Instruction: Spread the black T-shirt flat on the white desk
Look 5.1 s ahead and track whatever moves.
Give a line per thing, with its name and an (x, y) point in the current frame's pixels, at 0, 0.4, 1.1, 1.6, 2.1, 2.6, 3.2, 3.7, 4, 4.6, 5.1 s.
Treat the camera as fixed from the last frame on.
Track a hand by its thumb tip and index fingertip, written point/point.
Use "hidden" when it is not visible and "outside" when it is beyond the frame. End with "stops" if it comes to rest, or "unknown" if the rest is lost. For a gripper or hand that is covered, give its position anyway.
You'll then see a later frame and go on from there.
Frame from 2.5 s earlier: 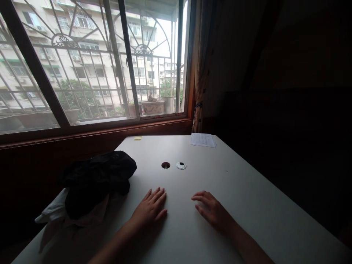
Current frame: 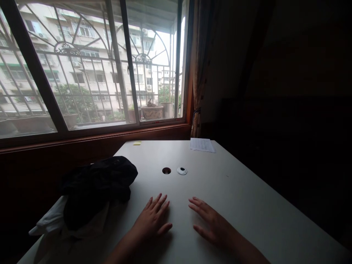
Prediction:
left hand: (171, 227)/(171, 203) (177, 248)/(178, 208) (179, 253)/(178, 210) (178, 252)/(178, 211) unknown
right hand: (195, 228)/(188, 207) (188, 260)/(178, 211) unknown

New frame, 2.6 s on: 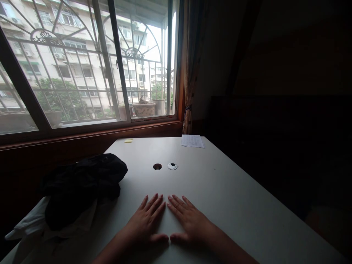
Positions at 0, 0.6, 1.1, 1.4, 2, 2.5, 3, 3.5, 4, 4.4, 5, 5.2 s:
black T-shirt with LIFE print: (86, 174) (86, 174) (86, 174) (86, 174) (86, 174) (86, 174) (86, 174) (87, 173) (112, 177) (154, 198) (183, 194) (182, 193)

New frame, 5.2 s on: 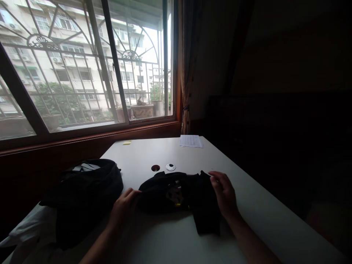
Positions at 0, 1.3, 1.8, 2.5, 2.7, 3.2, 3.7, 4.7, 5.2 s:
black T-shirt with LIFE print: (179, 194) (170, 196) (172, 196) (171, 195) (171, 193) (172, 192) (177, 195) (195, 221) (184, 208)
left hand: (139, 196)/(142, 196) (146, 210)/(154, 201) (146, 208)/(148, 196) (169, 228)/(175, 208) (180, 226)/(182, 201) (163, 211)/(168, 198) (122, 192)/(125, 190) (149, 239)/(159, 239) unknown
right hand: (212, 180)/(208, 175) (211, 180)/(207, 178) (191, 198)/(188, 196) (212, 179)/(211, 177) (216, 178)/(215, 176) (214, 208)/(209, 196) (237, 194)/(230, 188) (282, 237)/(268, 230) unknown

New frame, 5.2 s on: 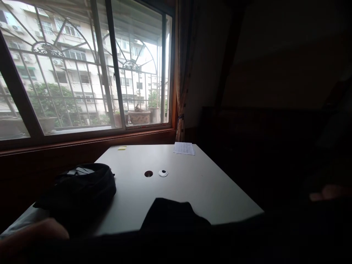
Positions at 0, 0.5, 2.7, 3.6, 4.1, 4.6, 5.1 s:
black T-shirt with LIFE print: (172, 211) (163, 199) (171, 221) (173, 216) (174, 216) (171, 215) (171, 213)

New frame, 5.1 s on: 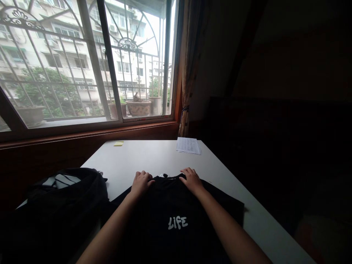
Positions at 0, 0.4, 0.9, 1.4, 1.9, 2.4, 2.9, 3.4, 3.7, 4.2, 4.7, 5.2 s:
black T-shirt with LIFE print: (173, 231) (173, 228) (171, 224) (171, 224) (171, 224) (171, 225) (171, 225) (171, 225) (171, 225) (173, 228) (177, 226) (177, 224)
left hand: (154, 181)/(151, 179) (150, 178)/(151, 175) (151, 175)/(157, 173) (163, 181)/(166, 177) (163, 180)/(165, 178) (162, 180)/(166, 178) (162, 183)/(168, 181) (164, 188)/(168, 179) (159, 190)/(162, 179) (125, 191)/(125, 186) (127, 181)/(131, 177) (146, 192)/(147, 183)
right hand: (181, 177)/(180, 172) (179, 174)/(179, 174) (179, 173)/(176, 173) (175, 179)/(169, 177) (176, 179)/(170, 179) (176, 179)/(171, 179) (175, 180)/(169, 178) (176, 186)/(171, 177) (189, 189)/(184, 180) (226, 199)/(229, 197) (230, 184)/(228, 182) (209, 192)/(208, 184)

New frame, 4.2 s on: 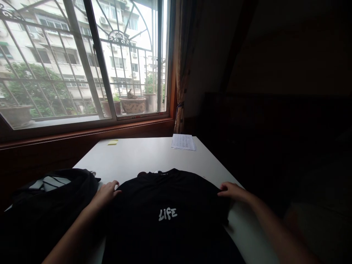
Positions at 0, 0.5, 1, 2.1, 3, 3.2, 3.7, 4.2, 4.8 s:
black T-shirt with LIFE print: (167, 224) (171, 221) (171, 219) (169, 219) (166, 218) stops
left hand: (118, 190)/(119, 185) (121, 180)/(124, 176) (140, 190)/(141, 181) (148, 183)/(146, 176) (128, 177)/(128, 178) (126, 176)/(127, 177) (125, 175)/(125, 178) (131, 174)/(132, 176) (130, 173)/(130, 174)
right hand: (219, 193)/(221, 191) (222, 178)/(221, 176) (203, 187)/(201, 179) (181, 179)/(179, 173) (160, 169)/(159, 167) (150, 171)/(151, 164) (150, 168)/(149, 164) (150, 168)/(148, 168) (150, 166)/(149, 167)

